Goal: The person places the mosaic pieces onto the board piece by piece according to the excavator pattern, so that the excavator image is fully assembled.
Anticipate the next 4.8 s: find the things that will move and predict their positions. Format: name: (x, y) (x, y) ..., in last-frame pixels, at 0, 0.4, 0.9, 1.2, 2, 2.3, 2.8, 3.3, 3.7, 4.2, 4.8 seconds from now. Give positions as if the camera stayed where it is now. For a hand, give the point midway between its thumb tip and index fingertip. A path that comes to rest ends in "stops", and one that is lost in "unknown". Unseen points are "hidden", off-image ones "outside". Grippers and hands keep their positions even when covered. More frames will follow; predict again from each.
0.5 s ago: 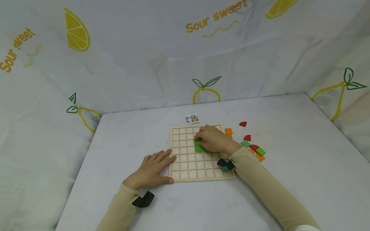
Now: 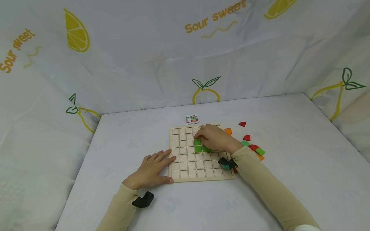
red quarter-circle tile: (242, 124) (242, 124) (242, 124) (242, 124) (237, 123) (220, 125) (205, 138) (205, 141) stops
right hand: (202, 139) (219, 127) (240, 119) (246, 120) (239, 125) (223, 128) (207, 141) (208, 144) (209, 142) (226, 127) (235, 133)

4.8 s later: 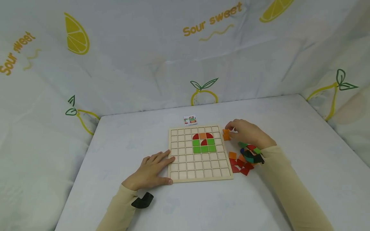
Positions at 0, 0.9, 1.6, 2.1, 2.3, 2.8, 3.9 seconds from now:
blue semicircle tile: (242, 151) (235, 139) (229, 136) (221, 135) (219, 139) stops
right hand: (233, 133) (239, 137) (234, 139) (225, 136) (224, 138) (223, 140) (232, 131)

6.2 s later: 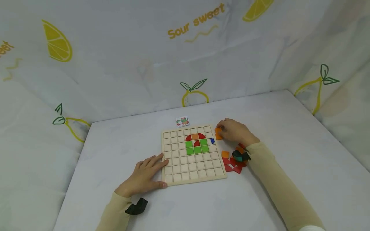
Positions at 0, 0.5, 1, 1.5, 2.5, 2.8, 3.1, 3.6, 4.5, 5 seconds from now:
peach square tile: hidden hidden (235, 156) (235, 156) (237, 153) (225, 144) (215, 144) (213, 148) stops
orange square tile: (218, 131) (218, 132) (221, 135) (224, 141) stops
right hand: (223, 131) (223, 132) (224, 135) (231, 145) (239, 154) (229, 144) (219, 143) (217, 146) (225, 136) (227, 142)

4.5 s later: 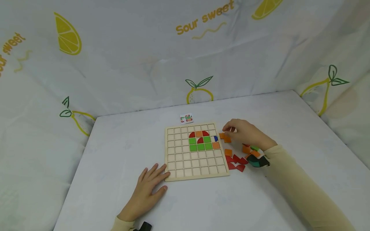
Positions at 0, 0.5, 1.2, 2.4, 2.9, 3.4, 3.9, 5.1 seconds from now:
orange square tile: (227, 139) (227, 138) (215, 144) (210, 153) stops
orange square tile: (223, 136) (223, 136) (223, 136) (223, 136) (222, 135) (222, 137) (222, 138) (203, 154)
right hand: (229, 134) (230, 140) (218, 146) (214, 154) (226, 137) (225, 139) (223, 142) (203, 157)

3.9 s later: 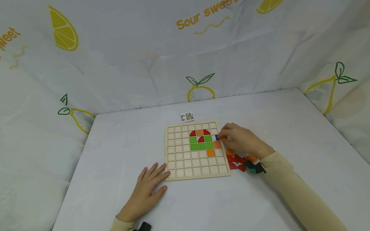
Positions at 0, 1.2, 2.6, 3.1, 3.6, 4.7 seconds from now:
orange square tile: (223, 137) (204, 153) stops
orange square tile: (230, 152) (230, 152) (230, 152) (229, 150) (228, 140) (213, 155)
right hand: (224, 141) (204, 156) (230, 138) (231, 143) (230, 139) (216, 160)

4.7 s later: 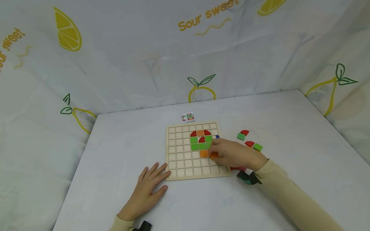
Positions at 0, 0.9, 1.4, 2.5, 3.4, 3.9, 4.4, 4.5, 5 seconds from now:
orange square tile: (248, 150) (248, 150) hidden (232, 138) (222, 141) (209, 155) (205, 161) stops
right hand: (216, 160) (215, 165) (228, 147) (233, 141) (224, 146) (211, 159) (206, 165) stops

